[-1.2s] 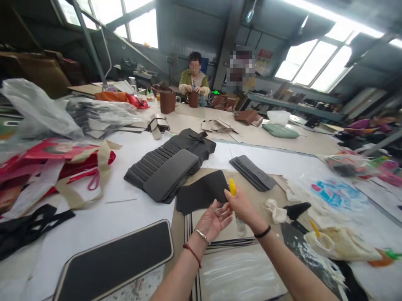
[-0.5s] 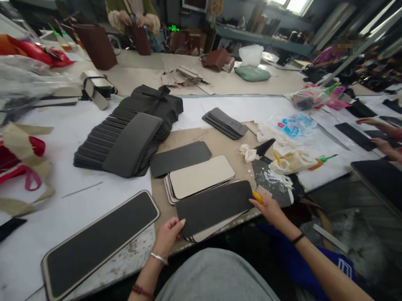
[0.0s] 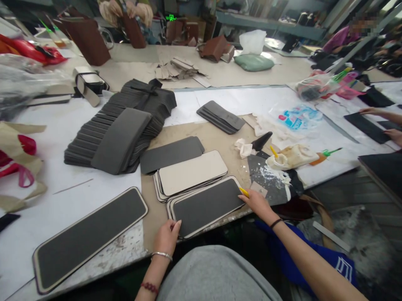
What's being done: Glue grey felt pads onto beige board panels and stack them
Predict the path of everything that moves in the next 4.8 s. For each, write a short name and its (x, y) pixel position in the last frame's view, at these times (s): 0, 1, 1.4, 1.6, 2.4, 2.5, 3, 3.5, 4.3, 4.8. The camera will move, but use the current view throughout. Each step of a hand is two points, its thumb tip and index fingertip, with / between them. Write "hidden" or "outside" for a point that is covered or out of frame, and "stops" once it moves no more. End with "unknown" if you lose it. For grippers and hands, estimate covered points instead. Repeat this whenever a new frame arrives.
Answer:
grey felt pad: (208, 207) (212, 206) (211, 207) (212, 206) (204, 212) (204, 211) (206, 211) (206, 212) (193, 211) (105, 232)
beige board panel: (208, 208) (208, 208) (208, 208) (208, 208) (205, 213) (204, 212) (206, 212) (206, 213) (193, 212) (103, 233)
yellow-handled glue brush: (246, 194) (248, 191) (248, 193) (248, 192) (238, 198) (239, 198) (244, 196) (243, 199) (239, 197) (162, 197)
left hand: (180, 221)/(177, 231) (186, 221)/(184, 230) (184, 222)/(182, 230) (183, 223)/(180, 229) (174, 228)/(169, 235) (173, 228)/(170, 237) (171, 229)/(168, 241) (175, 221)/(174, 226) (152, 229)/(153, 229) (41, 268)/(49, 270)
right hand: (241, 196)/(244, 196) (243, 193)/(245, 194) (242, 194)/(244, 195) (241, 195)/(244, 197) (237, 199)/(239, 201) (237, 199)/(240, 201) (237, 201)/(240, 203) (237, 202)/(237, 202) (227, 202)/(235, 204) (151, 205)/(160, 205)

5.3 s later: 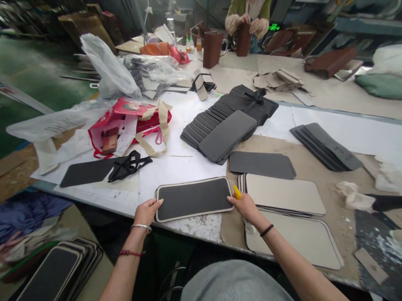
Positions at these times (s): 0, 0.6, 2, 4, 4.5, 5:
yellow-handled glue brush: (238, 194) (238, 196) (316, 255) outside outside outside
left hand: (165, 200)/(159, 207) (162, 196)/(154, 197) (265, 253)/(272, 251) unknown
right hand: (229, 197)/(234, 201) (234, 196)/(236, 200) (316, 252)/(310, 248) outside outside outside

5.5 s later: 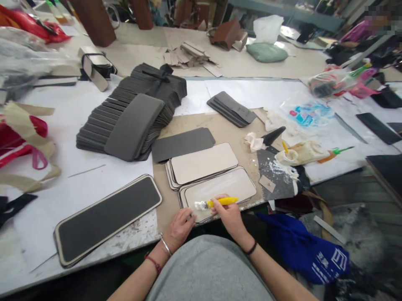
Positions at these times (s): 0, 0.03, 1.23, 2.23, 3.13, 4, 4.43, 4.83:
yellow-handled glue brush: (217, 202) (216, 202) (215, 231) (236, 191) (276, 185) (255, 159) (209, 137) (214, 141)
left hand: (192, 222)/(196, 217) (192, 222)/(196, 218) (192, 223)/(194, 219) (192, 223)/(195, 219) (194, 222)/(197, 217) (196, 223)/(197, 219) (184, 193)/(183, 186) (172, 178)/(176, 178)
right hand: (213, 199)/(215, 201) (212, 200)/(213, 201) (215, 228)/(211, 222) (230, 190)/(229, 190) (269, 182)/(270, 185) (248, 158)/(245, 162) (206, 142)/(212, 142) (208, 143)/(209, 145)

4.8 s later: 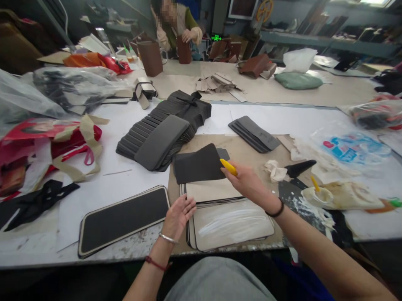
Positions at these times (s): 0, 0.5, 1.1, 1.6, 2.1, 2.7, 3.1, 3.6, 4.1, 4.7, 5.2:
grey felt pad: (200, 166) (243, 226) (225, 215) (229, 227) (229, 223) (231, 223) (233, 222) (230, 223) stops
yellow-handled glue brush: (229, 168) (313, 257) (310, 238) (274, 227) (270, 221) (268, 218) (271, 217) (271, 215) (272, 214) (274, 213) (271, 218)
left hand: (184, 196)/(187, 196) (178, 214)/(180, 204) (182, 214)/(184, 208) (201, 227)/(196, 237) (202, 225)/(198, 236) (201, 225)/(197, 235) (200, 226)/(196, 223) (202, 225)/(197, 229) (200, 225)/(195, 223) (201, 223)/(195, 227) (198, 225)/(192, 230)
right hand: (223, 169)/(224, 171) (281, 251)/(282, 250) (284, 233)/(285, 229) (269, 229)/(272, 231) (267, 223)/(270, 225) (266, 221)/(269, 225) (266, 221)/(271, 223) (267, 221)/(271, 221) (265, 220)/(270, 220) (268, 221)/(270, 219) (266, 224)/(264, 220)

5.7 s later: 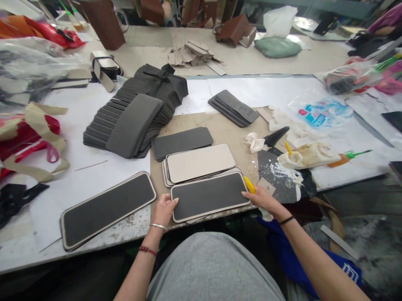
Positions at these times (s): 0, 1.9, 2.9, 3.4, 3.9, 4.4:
grey felt pad: (210, 196) (199, 186) (131, 201) (121, 206) (117, 208) (111, 210)
beige board panel: (210, 197) (199, 187) (116, 205) (107, 209) (107, 210) (104, 211)
yellow-handled glue brush: (251, 187) (263, 169) (162, 180) (148, 185) (145, 186) (148, 183)
right hand: (243, 191)/(243, 193) (251, 179)/(250, 178) (151, 189)/(160, 189) (137, 193)/(144, 192) (138, 193)/(143, 192) (143, 188)/(149, 188)

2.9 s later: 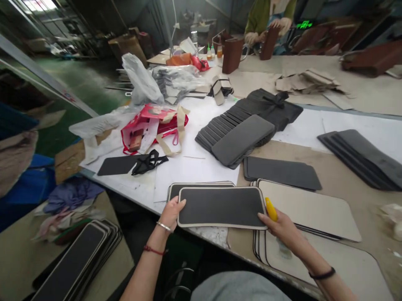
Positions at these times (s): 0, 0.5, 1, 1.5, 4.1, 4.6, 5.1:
grey felt pad: (221, 207) (207, 204) (201, 202) (198, 202) stops
beige board panel: (221, 207) (207, 204) (201, 203) (198, 203) stops
yellow-handled glue brush: (272, 212) (248, 204) (240, 201) (242, 200) outside outside hidden
left hand: (190, 201)/(188, 198) (177, 196)/(178, 192) (176, 193)/(176, 190) (171, 191)/(167, 190) (296, 290)/(283, 292) (275, 267)/(281, 259) (278, 269)/(281, 259)
right hand: (259, 214)/(263, 217) (238, 207)/(239, 208) (234, 205)/(234, 205) (238, 203)/(240, 205) outside outside unknown

